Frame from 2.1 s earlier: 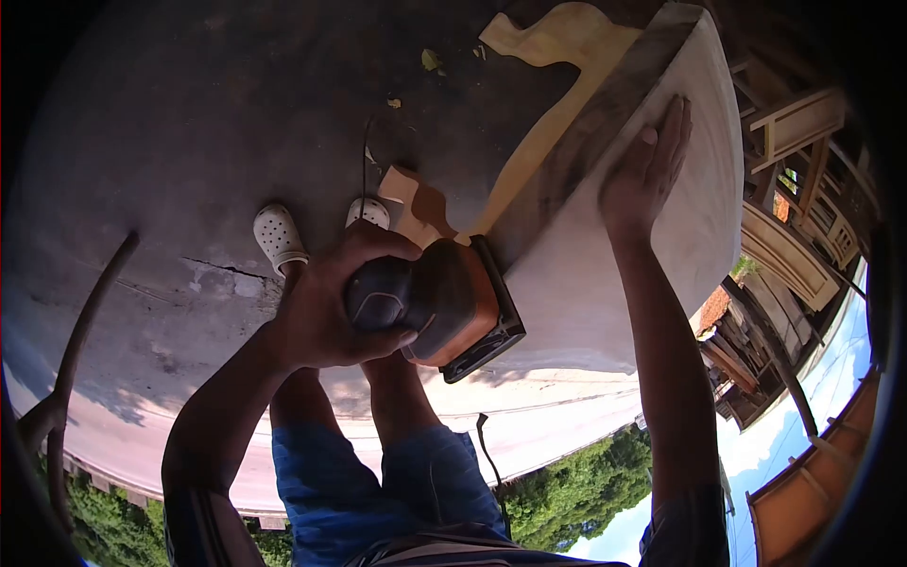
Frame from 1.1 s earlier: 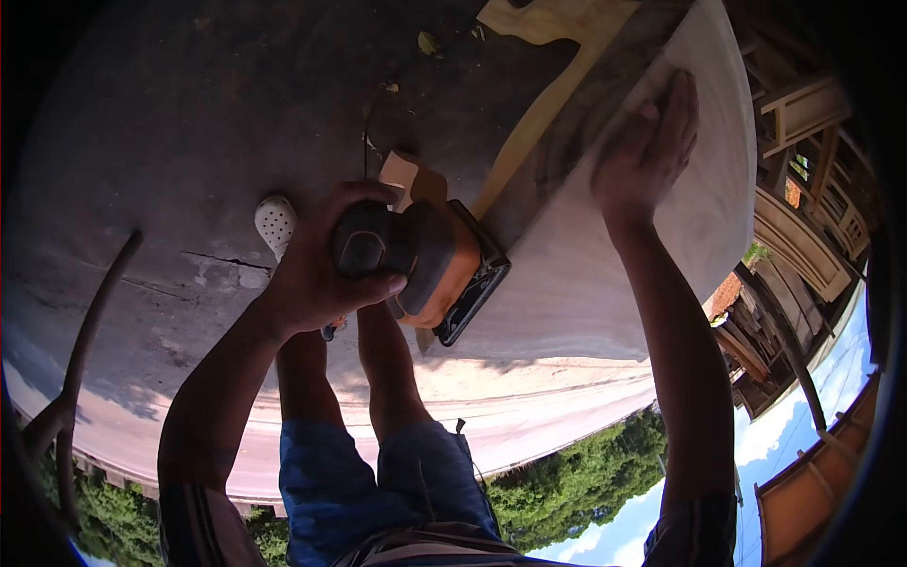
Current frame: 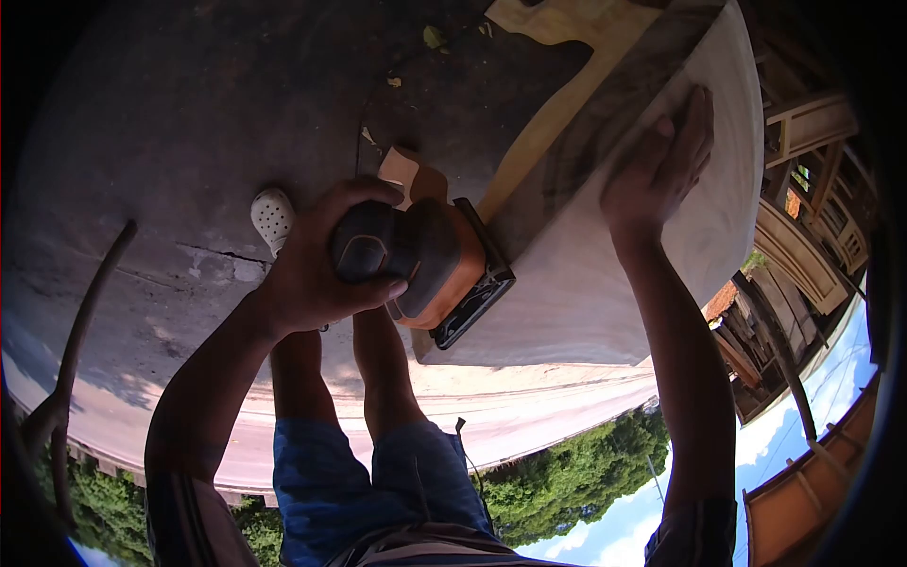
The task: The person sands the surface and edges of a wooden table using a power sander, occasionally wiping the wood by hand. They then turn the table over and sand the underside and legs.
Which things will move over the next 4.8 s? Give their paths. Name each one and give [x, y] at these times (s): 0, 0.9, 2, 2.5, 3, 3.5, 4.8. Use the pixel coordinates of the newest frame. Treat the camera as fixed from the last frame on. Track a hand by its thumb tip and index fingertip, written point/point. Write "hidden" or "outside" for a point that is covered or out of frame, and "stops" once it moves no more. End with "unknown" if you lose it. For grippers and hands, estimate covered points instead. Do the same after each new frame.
orange and black power sander: [425, 259] [473, 184] [461, 168] [409, 238] [399, 270] [365, 299] [426, 213]
left hand: [400, 279]/[401, 187] [446, 204]/[438, 112] [435, 185]/[418, 94] [383, 258]/[382, 179] [380, 288]/[378, 213] [351, 317]/[346, 247] [399, 235]/[397, 155]

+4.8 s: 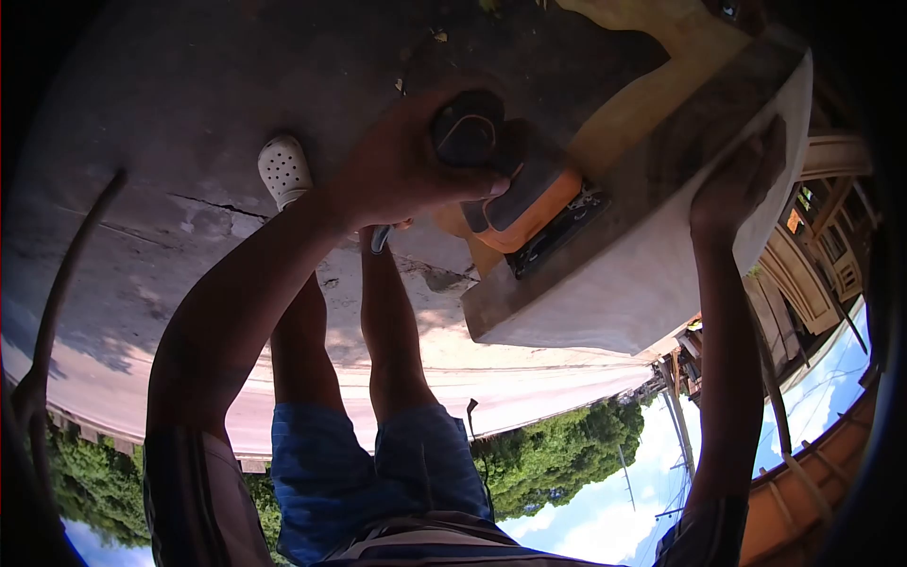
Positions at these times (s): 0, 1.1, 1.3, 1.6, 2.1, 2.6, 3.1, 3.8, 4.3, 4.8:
orange and black power sander: [513, 180] [476, 241] [428, 293] [460, 243] [472, 243] [472, 241] [486, 202] [482, 183] [485, 175] [463, 232]
left hand: [478, 201]/[485, 108] [430, 287]/[448, 189] [397, 318]/[411, 239] [423, 278]/[438, 186] [434, 282]/[452, 190] [432, 281]/[445, 190] [450, 248]/[467, 146] [455, 213]/[471, 114] [459, 209]/[465, 117] [435, 257]/[446, 167]

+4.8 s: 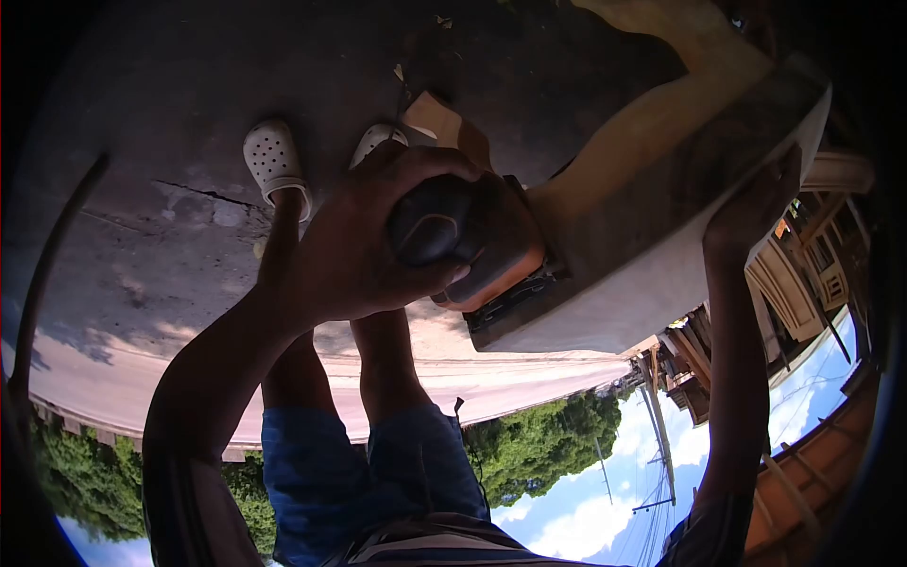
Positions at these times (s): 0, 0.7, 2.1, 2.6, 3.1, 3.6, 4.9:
orange and black power sander: [480, 242] [506, 193] [428, 293] [440, 126] [259, 230] [331, 283] [309, 259]
left hand: [447, 267]/[467, 170] [466, 230]/[486, 124] [399, 312]/[407, 233] [414, 133]/[381, 66] [242, 257]/[196, 207] [313, 303]/[273, 238] [296, 283]/[249, 222]
right hand: [770, 165]/[791, 143] [762, 164]/[787, 141] [771, 163]/[789, 142] [757, 167]/[771, 132] [484, 349]/[490, 317] [509, 336]/[505, 315] [490, 273]/[489, 266]

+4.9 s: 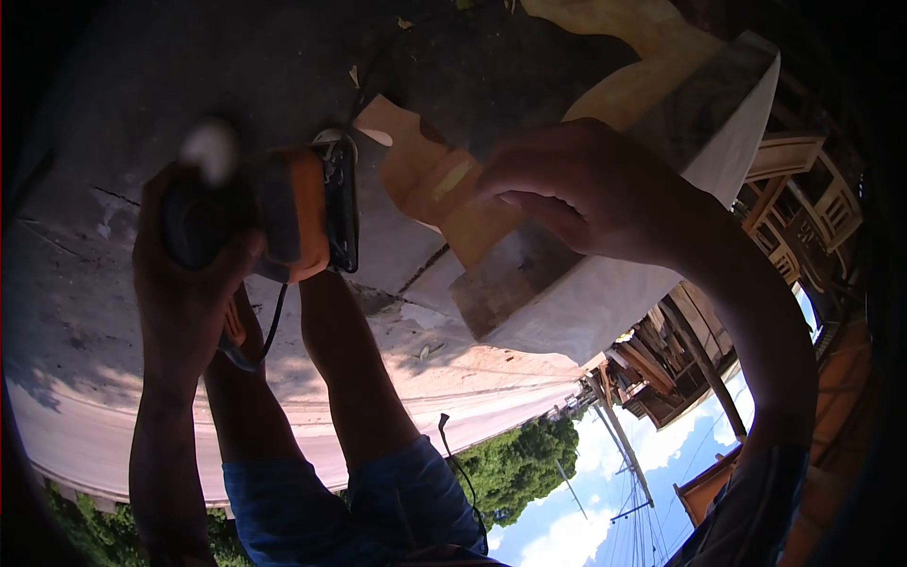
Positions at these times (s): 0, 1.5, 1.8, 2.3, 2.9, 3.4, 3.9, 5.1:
orange and black power sander: [271, 214] [245, 204] [247, 194] [243, 184] [226, 198] [202, 208] [223, 201] [199, 199]
left hand: [253, 243]/[203, 165] [227, 224]/[180, 164] [225, 219]/[186, 156] [226, 205]/[182, 148] [203, 219]/[160, 165] [174, 230]/[137, 185] [200, 227]/[155, 174] [175, 222]/[135, 175]
right hand: [508, 210]/[510, 198] [521, 226]/[499, 215] [528, 215]/[516, 198] [525, 248]/[514, 213] [516, 262]/[516, 240] [494, 276]/[510, 245] [520, 266]/[516, 234] [508, 256]/[510, 243]

